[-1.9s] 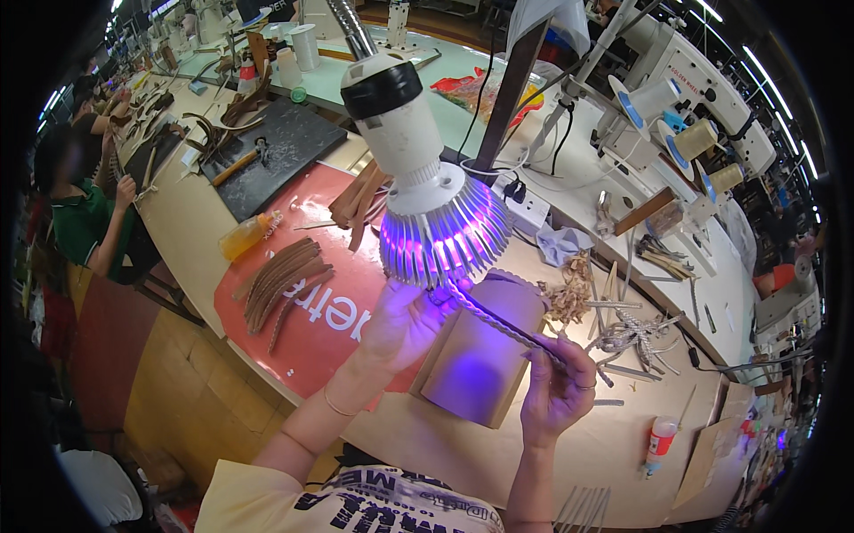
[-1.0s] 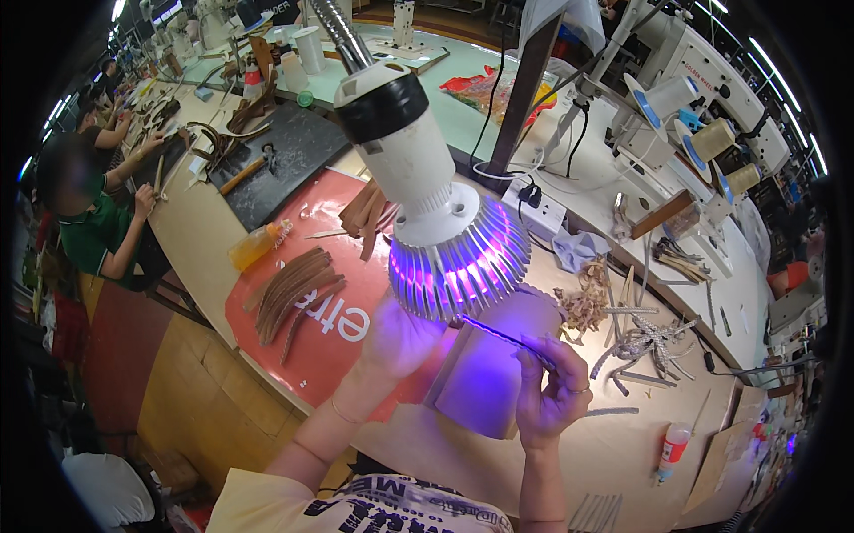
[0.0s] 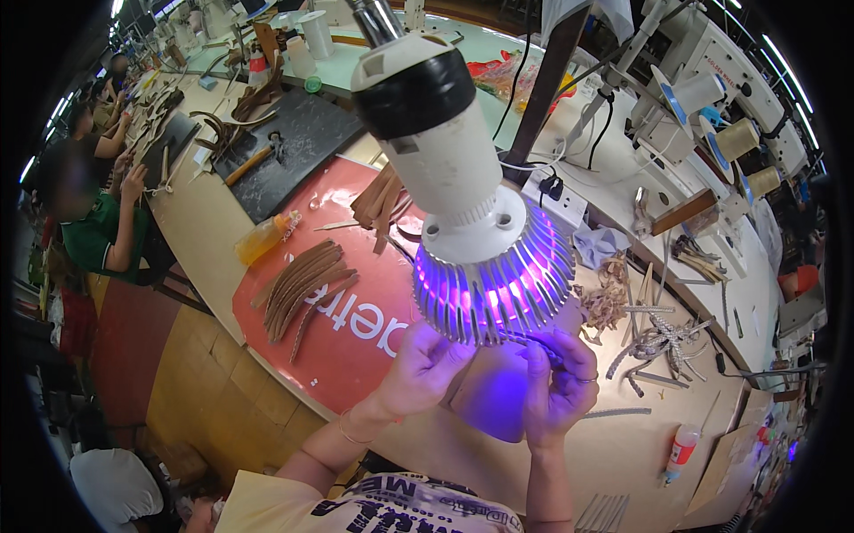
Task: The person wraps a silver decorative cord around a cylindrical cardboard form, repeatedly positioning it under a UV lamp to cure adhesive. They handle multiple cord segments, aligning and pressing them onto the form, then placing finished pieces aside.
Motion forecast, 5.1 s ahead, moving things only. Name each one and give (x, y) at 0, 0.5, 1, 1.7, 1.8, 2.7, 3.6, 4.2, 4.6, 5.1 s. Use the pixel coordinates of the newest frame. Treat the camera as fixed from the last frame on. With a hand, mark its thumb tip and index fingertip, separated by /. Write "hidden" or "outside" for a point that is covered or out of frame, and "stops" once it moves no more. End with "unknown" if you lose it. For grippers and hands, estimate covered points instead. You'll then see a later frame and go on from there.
silver braided strap with brown backing: (491, 334) (418, 304) (447, 350) (452, 348) (453, 349) (457, 342) (425, 327) (435, 316) (495, 321) (502, 319)
left hand: (472, 340)/(489, 317) (456, 343)/(465, 318) (469, 363)/(476, 351) (431, 338)/(438, 324) (425, 338)/(431, 320) (476, 365)/(476, 345) (422, 333)/(423, 314) (425, 322)/(436, 314) (485, 336)/(500, 334) (488, 328)/(504, 321)
right hand: (531, 350)/(552, 331) (515, 357)/(544, 331) (493, 372)/(501, 361) (492, 383)/(507, 373) (495, 384)/(510, 376) (497, 388)/(524, 358) (545, 385)/(570, 371) (552, 389)/(563, 371) (515, 351)/(538, 310) (521, 338)/(541, 303)

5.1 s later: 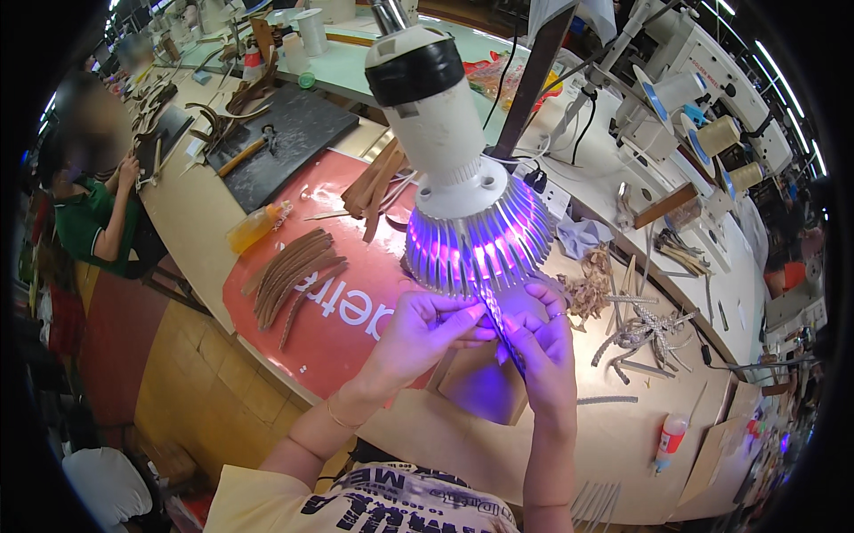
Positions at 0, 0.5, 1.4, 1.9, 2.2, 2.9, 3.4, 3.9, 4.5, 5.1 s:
silver braided strap with brown backing: (488, 301) (335, 316) (314, 301) stops
silver braided cord: (602, 400) (602, 400) (602, 400) (600, 400) (598, 401) (599, 395) (589, 405) (594, 421) (523, 338) (503, 315)
brown leather strip: hidden hidden hidden hidden hidden (467, 261) (463, 432) (532, 358) (512, 344) (515, 342)
left hand: (475, 308)/(490, 303) (338, 303)/(352, 310) (508, 482)/(545, 481) outside (485, 238)/(490, 227) (490, 236)/(492, 230) (474, 437)/(484, 428) (521, 349)/(523, 326) (480, 326)/(478, 302) (453, 297)/(479, 292)
right hand: (507, 318)/(526, 286) (487, 394)/(507, 354) (604, 402)/(608, 387) (591, 405)/(590, 389) (589, 402)/(586, 391) (584, 399)/(587, 392) (580, 410)/(583, 406) (583, 421)/(580, 416) (523, 343)/(519, 331) (556, 253)/(592, 223)

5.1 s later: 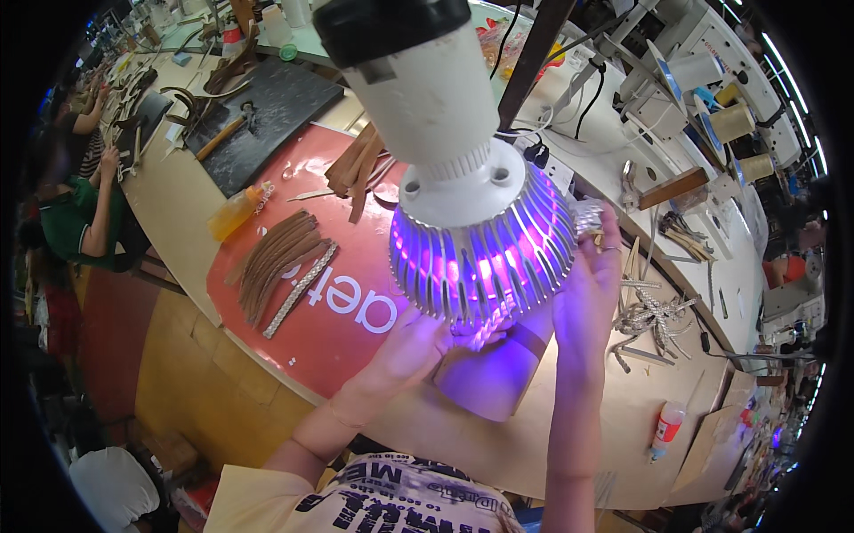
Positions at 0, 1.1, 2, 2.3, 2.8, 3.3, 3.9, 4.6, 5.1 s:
silver braided cord: (504, 312) (530, 330) (510, 323) (510, 325) (504, 323) (506, 325) (508, 329) (521, 334) (522, 341)
left hand: (448, 286)/(476, 278) (501, 330)/(493, 307) (491, 327)/(487, 292) (491, 326)/(488, 294) (477, 315)/(482, 290) (484, 312)/(481, 294) (482, 320)/(478, 309) (473, 351)/(499, 321) (464, 348)/(493, 320)
right hand: (562, 240)/(601, 206) (545, 344)/(543, 339) (517, 331)/(520, 334) (516, 329)/(522, 340) (516, 326)/(520, 321) (518, 329)/(539, 310) (526, 331)/(548, 307) (532, 336)/(549, 323) (537, 348)/(541, 357)

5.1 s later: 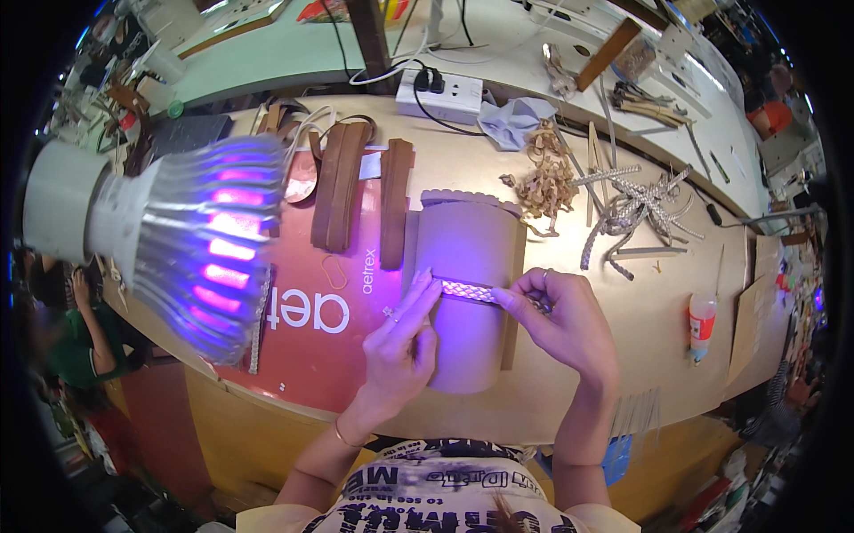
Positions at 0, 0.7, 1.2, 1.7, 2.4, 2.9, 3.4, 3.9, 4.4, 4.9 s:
silver braided cord: (476, 293) (473, 298) (466, 298) (448, 302) (463, 302) (463, 301) (464, 302) (462, 304) (450, 320) (446, 340)
brown leather strip: (476, 301) (475, 290) (468, 291) (447, 310) (466, 295) (466, 293) (467, 294) (466, 297) (460, 318) (449, 335)
left hand: (421, 320)/(435, 281) (398, 317)/(415, 281) (392, 314)/(405, 280) (384, 339)/(390, 304) (471, 382)/(473, 315) (477, 375)/(469, 313) (472, 372)/(467, 317) (469, 374)/(469, 317) (467, 390)/(459, 329) (454, 410)/(456, 345)
right hand: (499, 295)/(512, 300) (506, 302)/(506, 316) (494, 297)/(492, 308) (485, 306)/(490, 320) (494, 311)/(497, 324) (496, 309)/(496, 317) (499, 309)/(497, 317) (495, 319)/(499, 324) (490, 352)/(503, 338) (493, 353)/(505, 341)

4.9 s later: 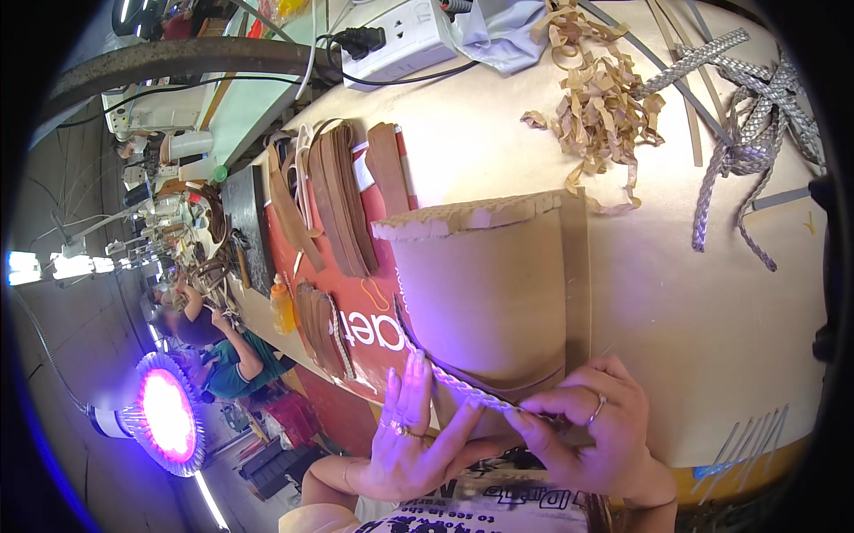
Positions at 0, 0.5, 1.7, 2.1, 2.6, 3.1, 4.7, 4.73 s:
silver braided cord: (466, 388) (478, 381) (469, 369) (462, 390) (479, 402) (478, 382) (308, 432) (310, 430)
brown leather strip: (472, 380) (482, 369) (477, 336) (476, 339) (486, 340) (481, 331) (329, 430) (332, 428)
left hand: (495, 448)/(481, 392) (495, 447)/(484, 390) (498, 419)/(499, 368) (498, 397)/(505, 353) (490, 396)/(496, 352) (484, 398)/(492, 352) (365, 396)/(397, 382) (367, 394)/(397, 378)
right hand: (515, 416)/(529, 405) (532, 395)/(538, 389) (529, 353)/(531, 357) (535, 340)/(540, 340) (540, 326)/(540, 329) (536, 322)/(551, 318) (336, 346)/(361, 361) (336, 341)/(361, 356)

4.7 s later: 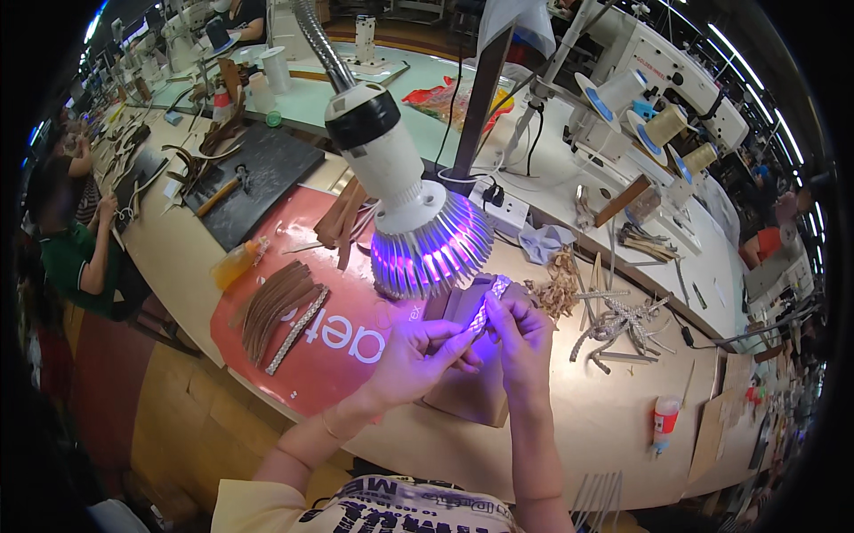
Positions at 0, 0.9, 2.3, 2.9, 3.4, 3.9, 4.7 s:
silver braided cord: (474, 328) (464, 344) (475, 328) (320, 317) (341, 356) stops
brown leather strip: (471, 337) (454, 358) (474, 333) (309, 317) (311, 330) (314, 348) (314, 348)
left hand: (469, 336)/(481, 336) (456, 345)/(480, 335) (459, 355)/(470, 328) (294, 329)/(296, 317) (328, 315)/(321, 295) (489, 441)/(503, 422) (485, 441)/(494, 423)
right hand: (491, 295)/(482, 313) (500, 293)/(490, 307) (491, 289)/(473, 296) (496, 335)/(510, 309) (632, 379)/(639, 373) (642, 338)/(647, 329) (639, 327)/(643, 327)

